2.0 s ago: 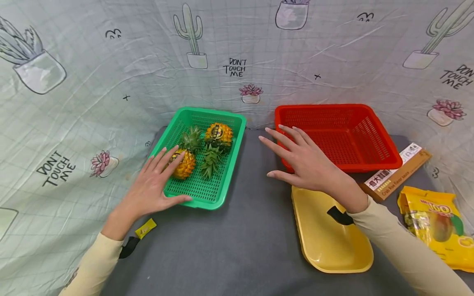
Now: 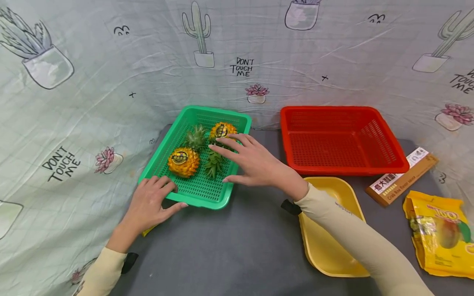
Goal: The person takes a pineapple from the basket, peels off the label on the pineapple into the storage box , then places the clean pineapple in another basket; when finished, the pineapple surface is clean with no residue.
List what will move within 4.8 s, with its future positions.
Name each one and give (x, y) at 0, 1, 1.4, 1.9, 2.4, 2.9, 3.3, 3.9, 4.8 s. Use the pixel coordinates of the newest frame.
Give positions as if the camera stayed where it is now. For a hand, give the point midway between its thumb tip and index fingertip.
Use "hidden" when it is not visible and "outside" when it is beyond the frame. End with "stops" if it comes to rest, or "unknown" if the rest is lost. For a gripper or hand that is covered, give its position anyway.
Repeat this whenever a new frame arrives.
right hand: (215, 165) (193, 156) (185, 157) (176, 155) (178, 158) (181, 162) (180, 161) (177, 163) (178, 157)

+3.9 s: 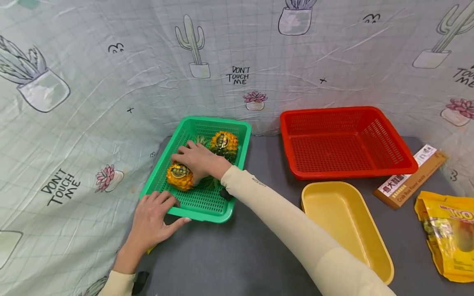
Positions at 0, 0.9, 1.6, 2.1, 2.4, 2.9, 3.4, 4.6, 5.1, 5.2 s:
small pineapple: (181, 174) (180, 170) (194, 175) (203, 184) (210, 190) (230, 201) (248, 214) (258, 233) stops
black and gold oval label: (179, 171) (179, 166) (194, 171) (204, 179) (210, 187) (231, 197) (249, 210) (257, 230) stops
right hand: (179, 175) (178, 171) (192, 175) (200, 183) (207, 190) (226, 201) (244, 213) (255, 231) stops

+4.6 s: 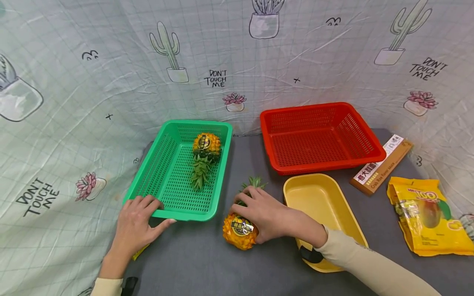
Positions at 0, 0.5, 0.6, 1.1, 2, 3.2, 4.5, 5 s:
left hand: (165, 218) (166, 218) (166, 218) (168, 216) (205, 228) (236, 236) (241, 233) (241, 232)

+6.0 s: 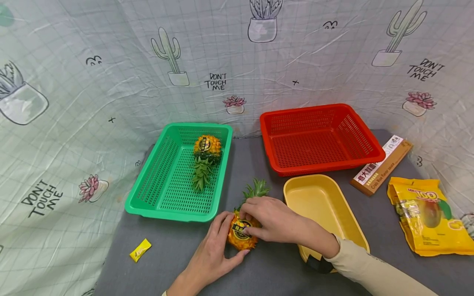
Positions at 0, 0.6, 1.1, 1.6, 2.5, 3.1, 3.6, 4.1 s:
black and gold oval label: (241, 231) (243, 233) (246, 227) (260, 213) (291, 198) (298, 202) (297, 206) (298, 206)
right hand: (241, 228) (244, 226) (247, 221) (261, 208) (294, 194) (300, 196) (300, 200) (300, 201)

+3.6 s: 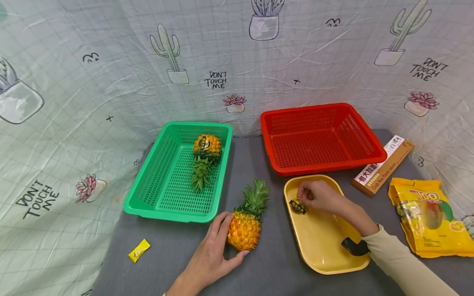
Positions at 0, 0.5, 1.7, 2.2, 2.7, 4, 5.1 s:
left hand: (240, 234) (240, 235) (242, 235) (242, 235) (242, 235) (242, 235) (217, 218)
right hand: (301, 200) (301, 202) (279, 206) (252, 219) (243, 229) stops

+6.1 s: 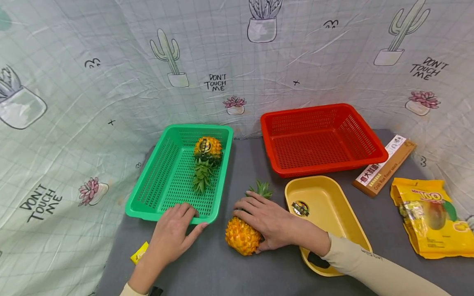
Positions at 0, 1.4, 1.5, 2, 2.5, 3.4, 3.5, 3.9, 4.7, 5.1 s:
small pineapple: (243, 234) (243, 236) (243, 237) (242, 236) (252, 214) (285, 158) (287, 153) (293, 135) (289, 124) (285, 127)
right hand: (242, 235) (240, 235) (240, 236) (240, 235) (249, 214) (283, 159) (285, 154) (291, 137) (290, 126) (286, 130)

